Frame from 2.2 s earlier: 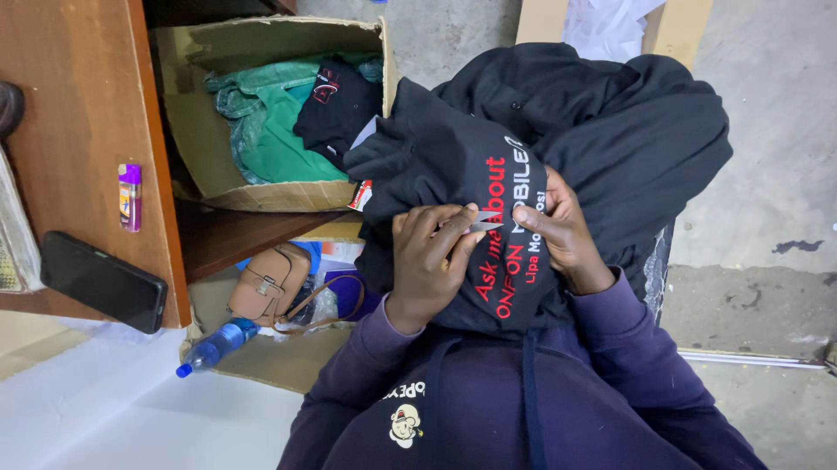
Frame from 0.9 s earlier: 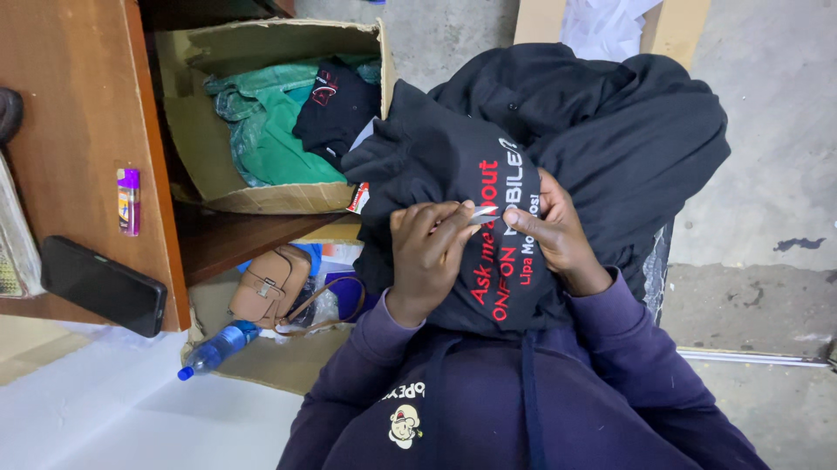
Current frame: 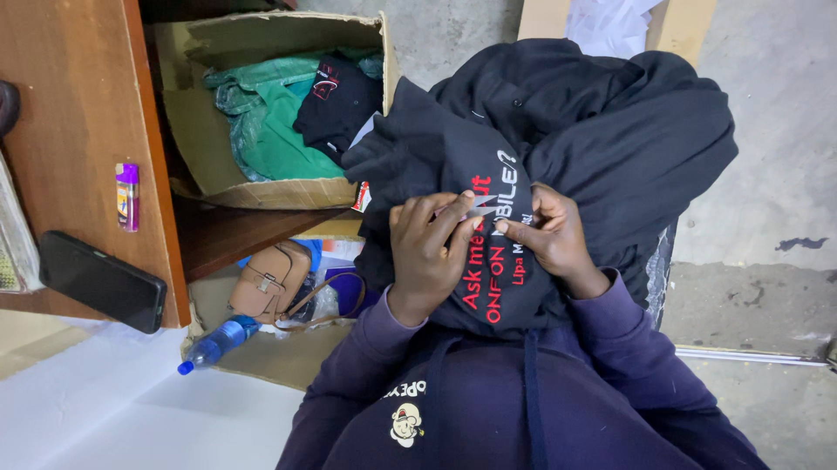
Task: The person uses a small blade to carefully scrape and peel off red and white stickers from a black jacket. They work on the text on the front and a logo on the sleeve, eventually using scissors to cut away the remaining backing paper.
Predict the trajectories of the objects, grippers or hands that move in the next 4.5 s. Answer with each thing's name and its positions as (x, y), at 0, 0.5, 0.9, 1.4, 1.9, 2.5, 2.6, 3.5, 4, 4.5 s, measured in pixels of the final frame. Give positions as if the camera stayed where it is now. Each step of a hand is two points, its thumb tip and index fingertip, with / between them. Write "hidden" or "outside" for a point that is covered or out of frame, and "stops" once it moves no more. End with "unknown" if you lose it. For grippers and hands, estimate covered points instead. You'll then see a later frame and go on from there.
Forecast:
black embroidered garment: (477, 189) (477, 190) (476, 191) (477, 184) (476, 180) (479, 180) (479, 179) (478, 177) stops
pink thread snips: (473, 209) (474, 209) (474, 205) (473, 202) (475, 200) (479, 198) (478, 197) stops
left hand: (480, 224)/(475, 205) (479, 225)/(476, 204) (477, 221)/(475, 207) (478, 220)/(472, 203) (485, 214)/(480, 194) (485, 213)/(482, 190) (483, 213)/(481, 190) (484, 211)/(482, 190) stops
right hand: (505, 233)/(528, 232) (502, 234)/(529, 235) (500, 234)/(529, 235) (494, 231)/(495, 191) (493, 233)/(490, 200) stops

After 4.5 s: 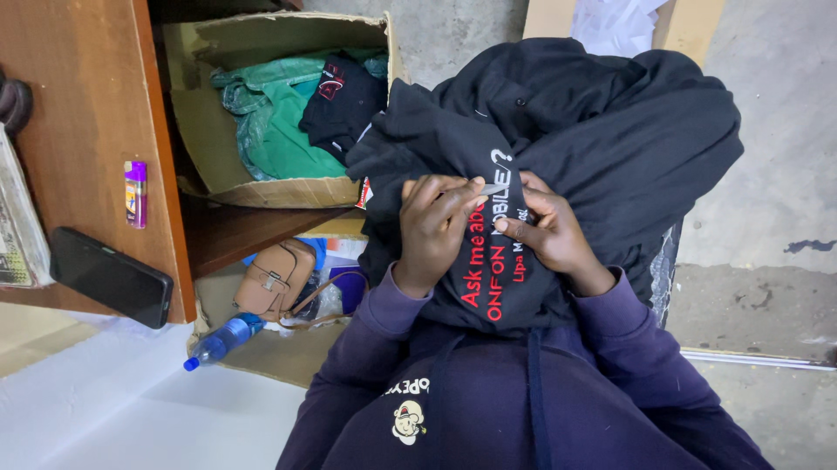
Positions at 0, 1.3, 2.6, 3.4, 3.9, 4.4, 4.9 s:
black embroidered garment: (484, 172) (484, 169) (482, 188) (483, 188) (473, 185) (474, 193) (487, 188)
pink thread snips: (481, 191) (474, 188) (454, 213) (462, 219) (415, 211) (372, 203) (332, 196)
left hand: (484, 205)/(484, 191) (479, 200)/(471, 187) (460, 228)/(456, 209) (464, 233)/(462, 212) (466, 279)/(479, 276) (399, 197)/(403, 189) (370, 195)/(377, 187)
right hand: (496, 232)/(492, 206) (493, 239)/(486, 186) (508, 231)/(502, 183) (504, 228)/(500, 181) (562, 175)/(491, 156) (527, 211)/(532, 174) (540, 245)/(570, 171)

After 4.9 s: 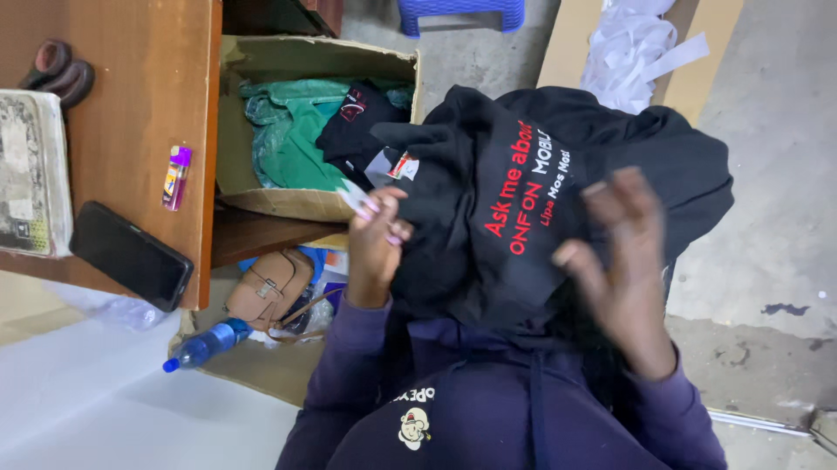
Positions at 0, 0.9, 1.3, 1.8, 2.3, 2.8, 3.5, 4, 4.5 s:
black embroidered garment: (504, 209) (551, 201) (534, 214) (535, 216) (549, 216) stops
pink thread snips: (358, 201) hidden hidden hidden (531, 259) (527, 253) (517, 250) (518, 250) (518, 229)
left hand: (394, 204)/(401, 198) (494, 252)/(517, 220) (570, 368)/(599, 369) (553, 318)/(577, 309) (531, 285)/(533, 246) (529, 277)/(533, 245) (516, 270)/(520, 241) (517, 267)/(523, 240) (517, 251)/(521, 219)
right hand: (553, 261)/(586, 196) (559, 299)/(558, 264) (617, 254)/(572, 251) (562, 260)/(564, 225) (551, 272)/(561, 242) (550, 270)/(558, 242) (553, 282)/(558, 252) (558, 285)/(555, 246) (576, 303)/(553, 250)

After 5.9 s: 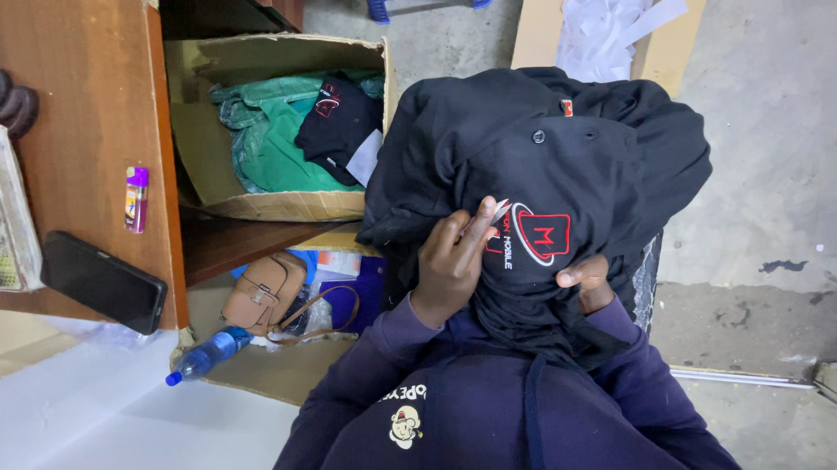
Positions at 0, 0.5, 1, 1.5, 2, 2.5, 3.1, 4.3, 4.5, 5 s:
pink thread snips: (494, 214) (497, 216) (495, 215) (492, 224) (479, 239) (478, 236) (478, 236) (473, 225) stops
left hand: (493, 236)/(491, 210) (499, 237)/(499, 207) (497, 238)/(497, 208) (493, 245)/(497, 216) (484, 260)/(498, 243) (486, 257)/(498, 241) (488, 252)/(498, 240) (480, 245)/(488, 223) stops
right hand: (545, 298)/(523, 226) (538, 291)/(515, 214) (550, 292)/(529, 227) (565, 277)/(536, 225) (569, 254)/(533, 219) stops

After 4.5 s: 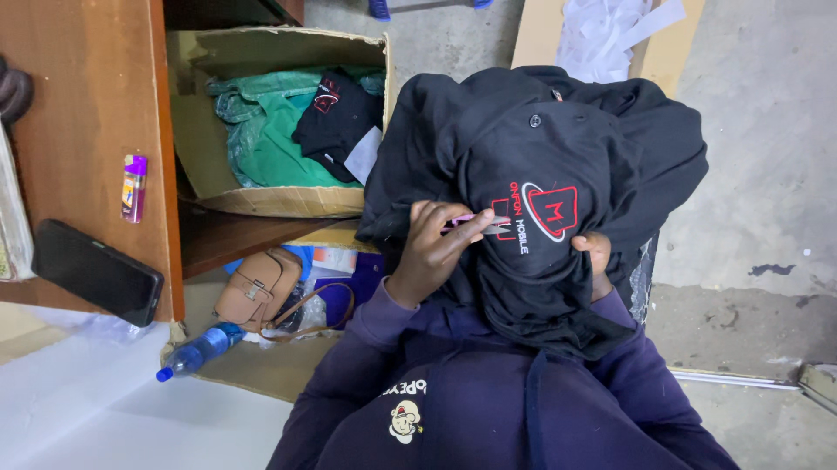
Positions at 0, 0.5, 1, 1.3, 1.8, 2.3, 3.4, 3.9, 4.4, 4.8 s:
black embroidered garment: (536, 206) (536, 207) (537, 209) (537, 202) (538, 205) (512, 204) (511, 179) (510, 204) (504, 220) (514, 237)
pink thread snips: (476, 223) (473, 220) (475, 208) (473, 205) (154, 194) (124, 209) stops
white backing paper: hidden hidden hidden hidden hidden hidden (472, 163) (470, 182) (504, 138) (604, 133)
left hand: (481, 241)/(491, 220) (481, 238)/(491, 222) (482, 226)/(490, 207) (478, 220)/(483, 203) (165, 213)/(153, 203) (386, 356)/(424, 354) (467, 219)/(473, 209) (409, 222)/(410, 182) (433, 187)/(370, 148) (476, 204)/(478, 196)
right hand: (574, 251)/(532, 215) (574, 254)/(536, 214) (565, 260)/(531, 217) (563, 260)/(536, 221) (587, 243)/(551, 197) (537, 251)/(528, 227) (526, 290)/(543, 244) (538, 192)/(529, 199) (519, 187)/(536, 185) (664, 141)/(656, 132)

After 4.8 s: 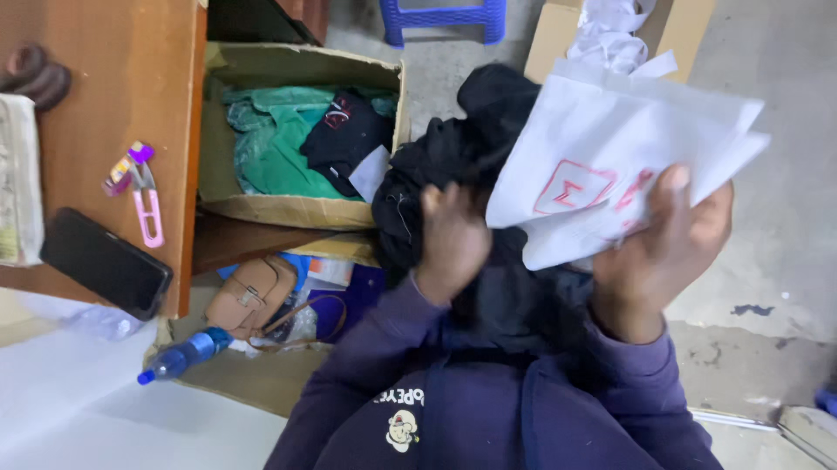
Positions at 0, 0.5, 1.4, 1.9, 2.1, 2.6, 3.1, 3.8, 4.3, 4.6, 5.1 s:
black embroidered garment: (523, 255) (522, 238) (506, 250) (498, 229) (497, 228) (478, 213) (471, 218) (479, 229) (501, 227) stops
large black-handled scissors: (29, 81) (29, 81) (29, 81) (29, 81) (29, 81) (29, 81) outside (138, 50) (493, 200) (514, 200) (502, 192)
white backing paper: (615, 163) (535, 212) (509, 188) (515, 205) (523, 196) (531, 185) (514, 183) (515, 182) (522, 155) (522, 155) (515, 159)
left hand: (486, 222)/(488, 215) (451, 183)/(471, 147) (405, 224)/(427, 203) (478, 177)/(472, 166) (515, 153)/(517, 150) (322, 143)/(328, 131) (123, 56)/(77, 49) (191, 102)/(187, 60) (407, 232)/(410, 223) (468, 256)/(485, 250) (460, 262)/(446, 245)
right hand: (670, 174)/(662, 166) (562, 247)/(556, 226) (522, 264)/(525, 260) (514, 261)/(515, 275) (500, 256)/(500, 271) (514, 220)/(518, 239) (497, 219)/(514, 248) (494, 232)/(510, 214) (514, 205)/(506, 191) (516, 227)/(515, 198) (496, 212)/(508, 214)

